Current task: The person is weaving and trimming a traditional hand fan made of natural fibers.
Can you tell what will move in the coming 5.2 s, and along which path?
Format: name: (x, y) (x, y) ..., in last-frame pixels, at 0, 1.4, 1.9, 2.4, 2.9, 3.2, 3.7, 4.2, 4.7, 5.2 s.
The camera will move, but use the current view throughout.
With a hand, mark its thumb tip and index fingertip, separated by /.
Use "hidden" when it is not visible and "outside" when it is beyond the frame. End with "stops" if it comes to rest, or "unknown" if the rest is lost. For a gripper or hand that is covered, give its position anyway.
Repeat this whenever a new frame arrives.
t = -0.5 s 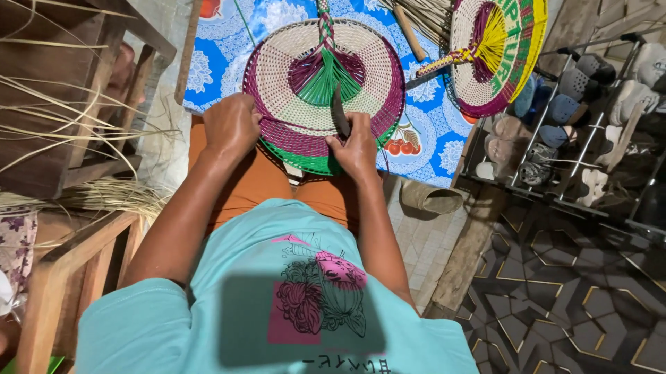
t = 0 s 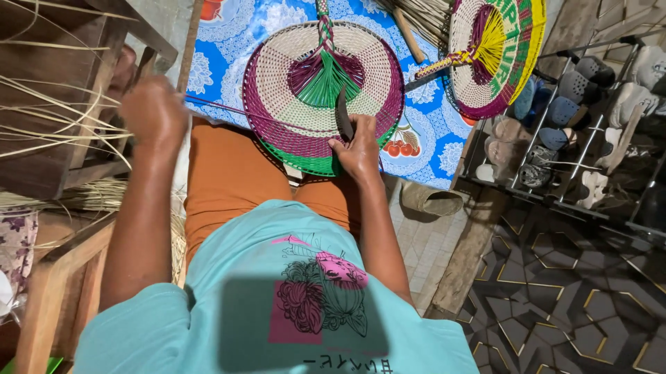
dark-bladed knife: (343, 116) (359, 114) (358, 113) (358, 114) (358, 115) (359, 114) (359, 114) (360, 115) (355, 125) (356, 124)
thin purple fiber strand: (265, 118) (271, 120) (323, 133) (292, 129) (282, 127) (325, 133) (293, 129) (302, 130) (307, 129) (273, 128)
left hand: (179, 100)/(171, 101) (163, 97)/(169, 98) (312, 131)/(298, 131) (242, 132)/(236, 132) (212, 75)/(223, 87) (311, 131)/(296, 128) (243, 126)/(248, 117) (280, 115)/(273, 112) (301, 130)/(297, 130) (246, 119)/(242, 119)
right hand: (330, 145)/(348, 122) (330, 139)/(359, 122) (329, 146)/(359, 120) (330, 147)/(359, 121) (330, 139)/(359, 122) (334, 147)/(361, 120) (333, 146)/(360, 120) (334, 148)/(362, 121) (335, 145)/(349, 145) (337, 146)/(350, 145)

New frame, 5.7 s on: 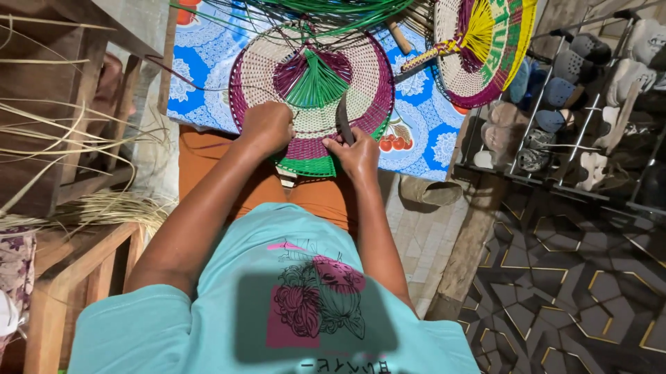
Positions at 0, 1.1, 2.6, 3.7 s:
thin purple fiber strand: (224, 90) (262, 122) (247, 109) (213, 59)
left hand: (292, 132)/(286, 131) (254, 117)/(254, 122) (263, 127)/(252, 110) (273, 118)/(258, 109)
right hand: (325, 145)/(340, 142) (326, 144)/(340, 142) (324, 141)/(339, 142) (354, 138)/(348, 139)

